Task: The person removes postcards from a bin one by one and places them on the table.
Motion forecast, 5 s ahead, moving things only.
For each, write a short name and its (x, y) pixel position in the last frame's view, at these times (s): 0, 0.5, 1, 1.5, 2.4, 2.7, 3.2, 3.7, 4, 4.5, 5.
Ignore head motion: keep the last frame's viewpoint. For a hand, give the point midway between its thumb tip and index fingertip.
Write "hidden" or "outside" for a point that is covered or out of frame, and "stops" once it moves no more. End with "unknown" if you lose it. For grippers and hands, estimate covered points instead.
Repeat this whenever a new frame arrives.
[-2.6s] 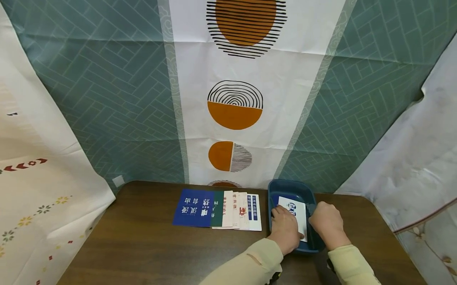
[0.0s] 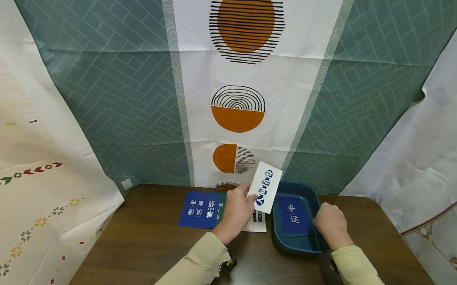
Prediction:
white postcard with blue circled characters: (264, 187) (242, 180) (226, 176) (206, 180) (183, 193) (182, 197) (185, 204) (186, 207) stops
left hand: (254, 192) (232, 185) (215, 182) (194, 186) (171, 198) (169, 199) (172, 204) (173, 209) (173, 212) (171, 214) (203, 187)

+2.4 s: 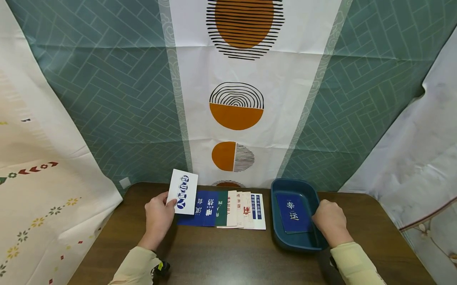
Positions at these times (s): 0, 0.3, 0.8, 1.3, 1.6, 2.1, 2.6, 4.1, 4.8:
white postcard with blue circled characters: (182, 192) (180, 196) (184, 203) (185, 205) stops
left hand: (170, 197) (168, 198) (171, 203) (172, 208) (172, 211) (170, 212) (201, 186) (297, 210) (295, 213)

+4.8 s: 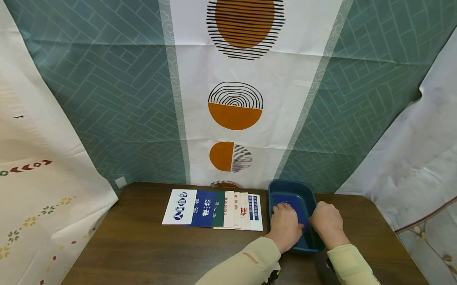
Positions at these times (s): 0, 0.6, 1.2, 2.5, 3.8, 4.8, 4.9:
blue postcard with two white characters (幸运): (294, 208) (292, 209) (293, 214) (297, 221) (274, 201) (234, 187) (230, 186)
left hand: (292, 214) (292, 219) (297, 223) (289, 221) (266, 196) (224, 186) (218, 185)

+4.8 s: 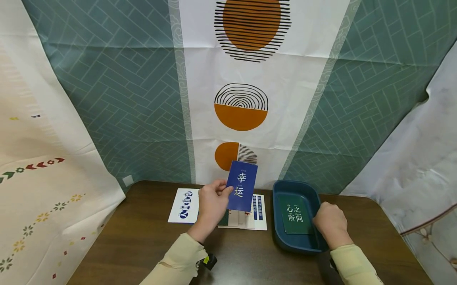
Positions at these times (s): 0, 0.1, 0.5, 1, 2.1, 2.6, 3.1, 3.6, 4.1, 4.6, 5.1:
blue postcard with two white characters (幸运): (241, 186) (236, 185) (215, 183) (191, 187) (183, 203) stops
left hand: (229, 185) (224, 185) (203, 183) (179, 187) (167, 201) (168, 203) (170, 200) (197, 179) (246, 176) (286, 195) (295, 211)

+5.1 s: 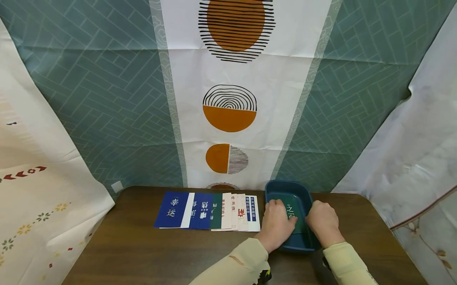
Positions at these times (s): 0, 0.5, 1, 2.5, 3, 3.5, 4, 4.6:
green postcard with four large white characters (心之所向): (289, 212) (292, 208) (290, 209) (292, 214) (285, 201) (272, 193) (254, 188) (232, 182)
left hand: (288, 211) (287, 212) (286, 216) (285, 216) (275, 201) (260, 195) (242, 192) (220, 188)

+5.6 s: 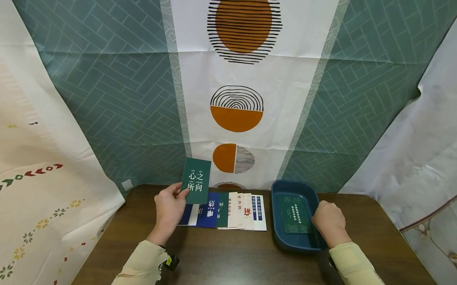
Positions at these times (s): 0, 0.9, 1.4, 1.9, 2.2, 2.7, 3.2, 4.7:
green postcard with four large white characters (心之所向): (196, 181) (172, 198) (172, 205) stops
left hand: (183, 187) (157, 201) (157, 208) (156, 211) (164, 201) (219, 185) (272, 193) (297, 218)

